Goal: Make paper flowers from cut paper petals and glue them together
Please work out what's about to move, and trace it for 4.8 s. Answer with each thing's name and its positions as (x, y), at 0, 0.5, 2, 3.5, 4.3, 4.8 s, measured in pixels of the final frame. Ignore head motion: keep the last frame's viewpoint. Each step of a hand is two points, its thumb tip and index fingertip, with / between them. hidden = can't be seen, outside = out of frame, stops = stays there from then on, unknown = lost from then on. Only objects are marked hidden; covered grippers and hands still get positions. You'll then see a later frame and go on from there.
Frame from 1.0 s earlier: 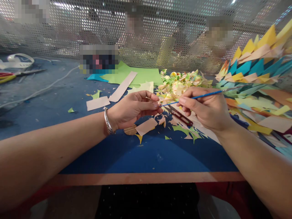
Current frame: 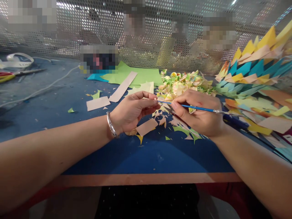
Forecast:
thin blue paintbrush: (192, 107) (193, 110) (195, 106) (171, 105) hidden hidden
yellow and peach paper petal: hidden hidden hidden hidden (169, 113) (166, 101)
left hand: (157, 101)/(155, 100) (157, 98)/(155, 98) (157, 98)/(156, 99) (156, 110)/(157, 109) (165, 117)/(169, 119) (164, 104)/(164, 103)
right hand: (174, 105)/(173, 112) (174, 108)/(171, 111) (179, 104)/(179, 111) (171, 111)/(185, 118) (170, 113)/(180, 119) (169, 107)/(170, 109)

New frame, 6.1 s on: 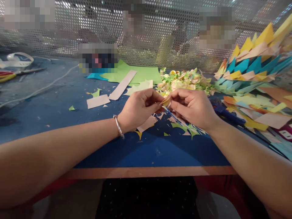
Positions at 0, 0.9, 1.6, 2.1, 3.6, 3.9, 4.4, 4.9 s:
yellow and peach paper petal: (166, 101) (166, 104) (164, 108) (163, 105) (161, 115) (165, 108) stops
left hand: (164, 106)/(164, 104) (165, 105)/(164, 107) (163, 109)/(161, 109) (164, 107)/(160, 109) (161, 108)/(161, 110) (159, 103)/(158, 103) (158, 108)/(164, 109) (158, 108)/(164, 109)
right hand: (167, 104)/(166, 105) (166, 107)/(165, 106) (166, 108)/(164, 110) (166, 108)/(163, 109) (164, 118)/(162, 117) (166, 111)/(166, 110) (165, 111)/(166, 107) (166, 110)/(166, 107)

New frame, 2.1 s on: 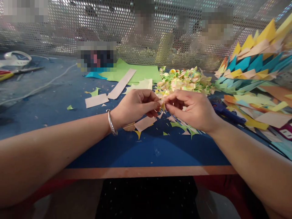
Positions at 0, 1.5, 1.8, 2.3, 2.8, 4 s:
yellow and peach paper petal: (162, 104) (160, 114) (164, 107) stops
left hand: (164, 105)/(159, 108) (160, 107)/(160, 109) (158, 101)/(157, 101) (157, 106)/(163, 108) (157, 107)/(163, 108) (161, 110)/(162, 107)
right hand: (165, 107)/(162, 108) (163, 118)/(161, 116) (165, 111)/(165, 109) stops

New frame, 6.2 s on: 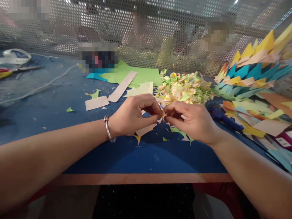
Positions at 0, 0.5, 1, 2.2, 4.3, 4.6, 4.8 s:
blue hot glue gun: (223, 117) (223, 117) (223, 117) (223, 117) hidden (213, 124) (212, 125)
left hand: (159, 116)/(160, 118) (159, 115)/(161, 119) (157, 113)/(162, 117) (157, 115)/(159, 120) (158, 112)/(157, 110) (159, 116)/(158, 115) (160, 117)/(159, 117)

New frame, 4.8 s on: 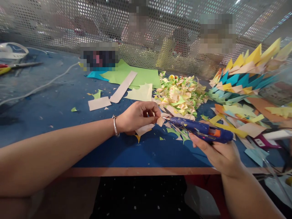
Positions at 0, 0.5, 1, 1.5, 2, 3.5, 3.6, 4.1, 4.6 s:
small peach paper cutout: hidden hidden hidden hidden hidden hidden hidden (152, 121) (164, 108)
yellow and peach paper petal: (161, 121) (160, 122) (160, 123) (160, 123) (159, 123) (155, 106) stops
blue hot glue gun: (201, 129) (200, 131) (199, 131) (198, 132) (197, 133) (210, 119) stops
left hand: (158, 120)/(157, 120) (159, 121)/(157, 121) (159, 120)/(157, 121) (158, 121)/(157, 122) (158, 122)/(157, 122) (153, 106)/(153, 107) stops
right hand: (191, 138)/(195, 146) (191, 139)/(192, 144) (191, 139)/(188, 139) (190, 140)/(188, 140) (190, 140)/(190, 140) (176, 123)/(173, 123) (163, 124)/(160, 124) (155, 123)/(154, 124) (166, 111)/(166, 112)

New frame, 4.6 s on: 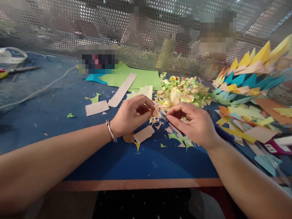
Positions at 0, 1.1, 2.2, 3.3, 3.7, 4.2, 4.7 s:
left hand: (153, 112)/(153, 113) (152, 117)/(156, 121) (152, 118)/(155, 120) (153, 110)/(155, 111) (178, 85)/(181, 86) (151, 116)/(150, 118) (149, 133)/(148, 131)
right hand: (168, 117)/(168, 118) (165, 119)/(166, 119) (164, 120)/(163, 119) (161, 125)/(160, 127) (158, 129)/(157, 130) (168, 116)/(168, 117) (177, 111)/(178, 113)

